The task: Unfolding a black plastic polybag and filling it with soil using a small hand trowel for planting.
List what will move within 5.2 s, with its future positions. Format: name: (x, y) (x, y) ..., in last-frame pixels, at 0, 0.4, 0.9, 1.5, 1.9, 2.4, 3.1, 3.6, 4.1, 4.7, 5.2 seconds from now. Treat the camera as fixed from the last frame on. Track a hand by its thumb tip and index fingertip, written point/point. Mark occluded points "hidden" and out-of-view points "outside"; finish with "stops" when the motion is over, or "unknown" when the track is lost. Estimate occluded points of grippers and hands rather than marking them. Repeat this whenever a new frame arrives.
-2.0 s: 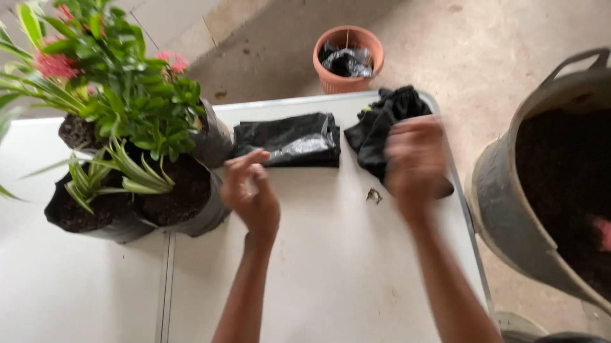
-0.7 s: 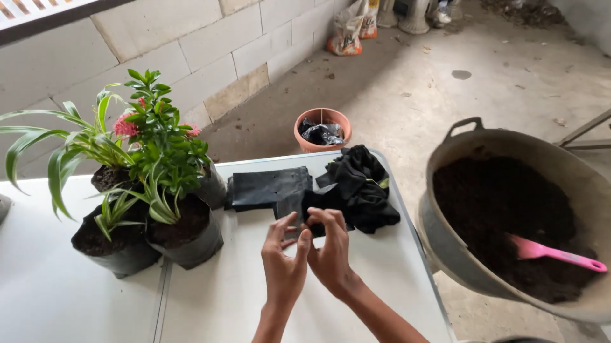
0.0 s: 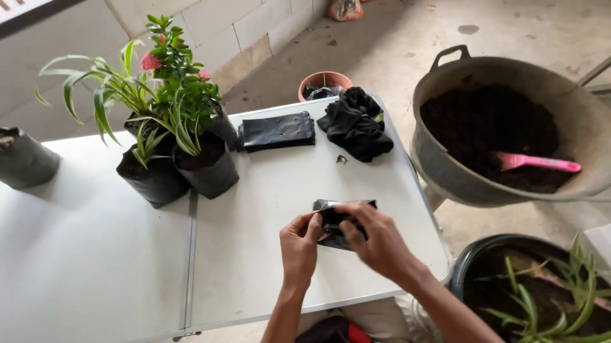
black plastic polybag: (342, 222) (333, 212) (327, 204) (328, 207) (329, 211) (342, 214) (341, 210) (325, 185) (333, 182) (334, 185) (335, 177)
left hand: (321, 214)/(326, 212) (328, 207)/(336, 208) (296, 203)/(309, 211) (318, 209)/(319, 200) (305, 203)/(315, 207) (310, 193)/(319, 209) (307, 186)/(315, 210) (303, 171)/(296, 191) (305, 176)/(306, 192) (307, 185)/(315, 194) (293, 186)/(304, 187)
right hand: (341, 224)/(333, 210) (358, 216)/(366, 194) (360, 192)/(355, 192) (354, 203)/(349, 188) (347, 216)/(350, 194) (363, 204)/(356, 202) (371, 188)/(366, 203) (352, 185)/(345, 184) (360, 180)/(355, 185) (370, 185)/(369, 182) (377, 185)/(368, 174)

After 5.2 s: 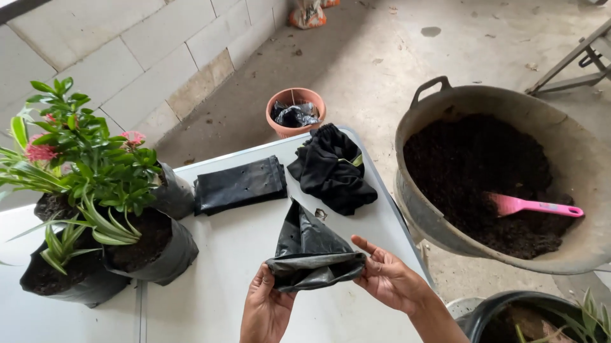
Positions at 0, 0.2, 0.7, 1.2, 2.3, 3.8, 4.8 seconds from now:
black plastic polybag: (313, 252) (318, 259) (302, 259) (315, 249) (332, 260) (334, 266) (342, 271)
left hand: (264, 265)/(278, 264) (269, 270)/(283, 264) (265, 269)/(265, 263) (278, 269)/(279, 261) (329, 275)/(325, 250) (291, 289)/(304, 262) (294, 287)/(305, 263)
right hand: (365, 259)/(352, 238) (366, 250)/(360, 231) (352, 264)/(348, 240) (350, 264)/(351, 242) (357, 258)/(365, 237) (365, 262)/(358, 256) (372, 258)/(360, 257)

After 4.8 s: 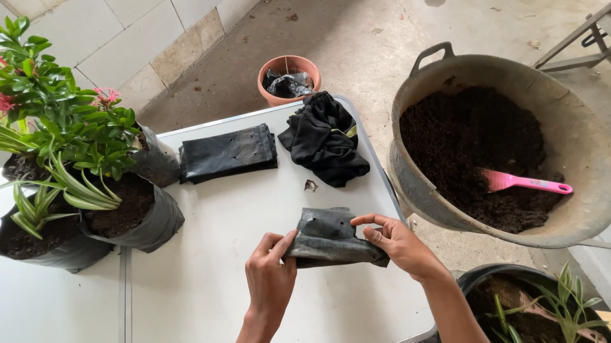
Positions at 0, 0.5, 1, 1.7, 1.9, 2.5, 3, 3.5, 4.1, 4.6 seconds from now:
black plastic polybag: (331, 240) (337, 240) (324, 237) (326, 240) (329, 239) (318, 241) (318, 246) (317, 240) (317, 259) (314, 247)
left hand: (282, 254)/(295, 231) (288, 257)/(299, 233) (291, 246)/(297, 236) (298, 260)/(300, 229) (288, 277)/(302, 236) (296, 263)/(299, 238) (294, 267)/(301, 237) (280, 255)/(285, 236) (290, 255)/(294, 261) (278, 251)/(282, 253)
right hand: (362, 228)/(350, 226) (381, 210)/(367, 207) (368, 223)/(373, 194) (358, 230)/(351, 216) (372, 226)/(356, 212) (317, 263)/(325, 264) (328, 270)/(325, 241) (351, 238)/(344, 216) (342, 244)/(344, 256) (346, 234)/(343, 244)

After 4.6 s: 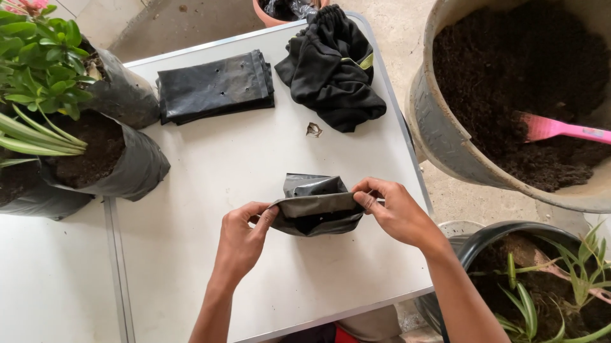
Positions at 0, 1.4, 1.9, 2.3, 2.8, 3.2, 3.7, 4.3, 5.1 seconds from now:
black plastic polybag: (318, 205) (314, 178) (316, 202) (304, 206) (308, 211) (313, 209) (313, 224) (320, 222) (336, 226)
left hand: (277, 208)/(281, 209) (280, 204)/(282, 196) (261, 225)/(280, 212) (239, 202)/(265, 204) (244, 200)/(258, 229) (281, 226)/(280, 222) (276, 229)/(278, 206) (291, 222)/(289, 212) (305, 230)/(305, 222)
right hand: (355, 193)/(351, 202) (362, 186)/(359, 173) (373, 184)/(370, 169) (358, 198)/(347, 185) (367, 188)/(354, 190) (363, 191)/(346, 181) (342, 223)/(342, 194) (331, 228)/(326, 232) (363, 232)/(354, 220)

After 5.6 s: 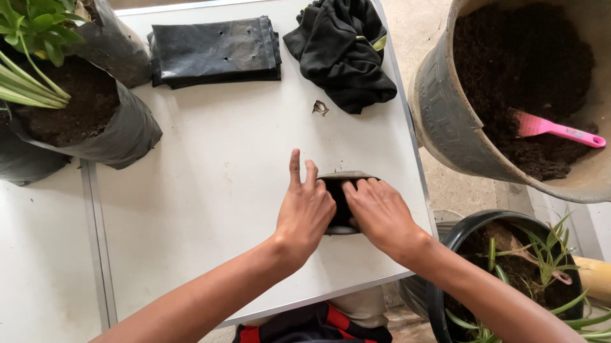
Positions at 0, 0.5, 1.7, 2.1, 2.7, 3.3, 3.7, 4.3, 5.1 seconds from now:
black plastic polybag: (342, 203) (308, 191) (105, 134) (139, 136) (190, 144) (293, 117) (316, 103) (331, 147) (399, 174)
black cloth with green stripe: (341, 54) (341, 54) (251, 246) (346, 156) (387, 121) (415, 194) (173, 271) (358, 33) (368, 32)
pink hand trowel: (556, 130) (556, 130) (556, 130) (556, 130) (556, 130) (556, 130) (556, 130) (556, 130) (540, 129)
left hand: (311, 210)/(311, 201) (284, 212)/(282, 183) (55, 171)/(56, 170) (79, 172)/(68, 112) (135, 175)/(127, 116) (242, 141)/(249, 93) (250, 124)/(241, 52) (286, 157)/(275, 116) (355, 184)/(375, 177)
right hand: (359, 213)/(355, 200) (335, 155)/(339, 144) (263, 262)/(255, 241) (350, 186)/(363, 158) (378, 133)/(397, 110) (410, 208)/(426, 196) (202, 267)/(198, 256) (356, 40)/(366, 7) (551, 128)/(553, 115)

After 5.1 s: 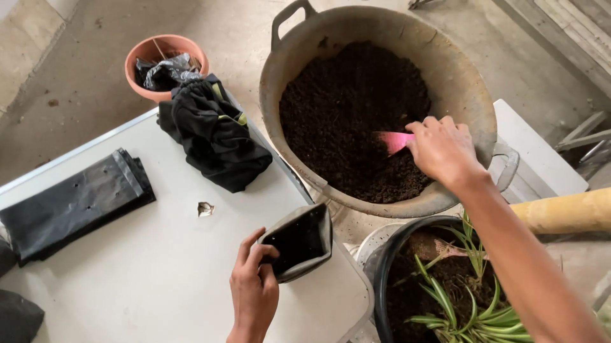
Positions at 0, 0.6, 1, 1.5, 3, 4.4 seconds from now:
black plastic polybag: (297, 244) (307, 260) (305, 244) (311, 246) (296, 236) (296, 236)
pink hand trowel: (409, 141) (403, 147) (399, 158) (396, 150) (405, 139) (399, 144)
left hand: (261, 271)/(276, 257) (308, 279)/(281, 244) (315, 294)/(265, 242) (303, 277)/(267, 233) (295, 246)/(287, 226) (313, 47)/(313, 45)
right hand: (412, 140)/(411, 126) (429, 153)/(400, 134) (409, 162)/(393, 145) (408, 162)/(396, 138) (412, 150)/(402, 128) (407, 150)/(399, 134)

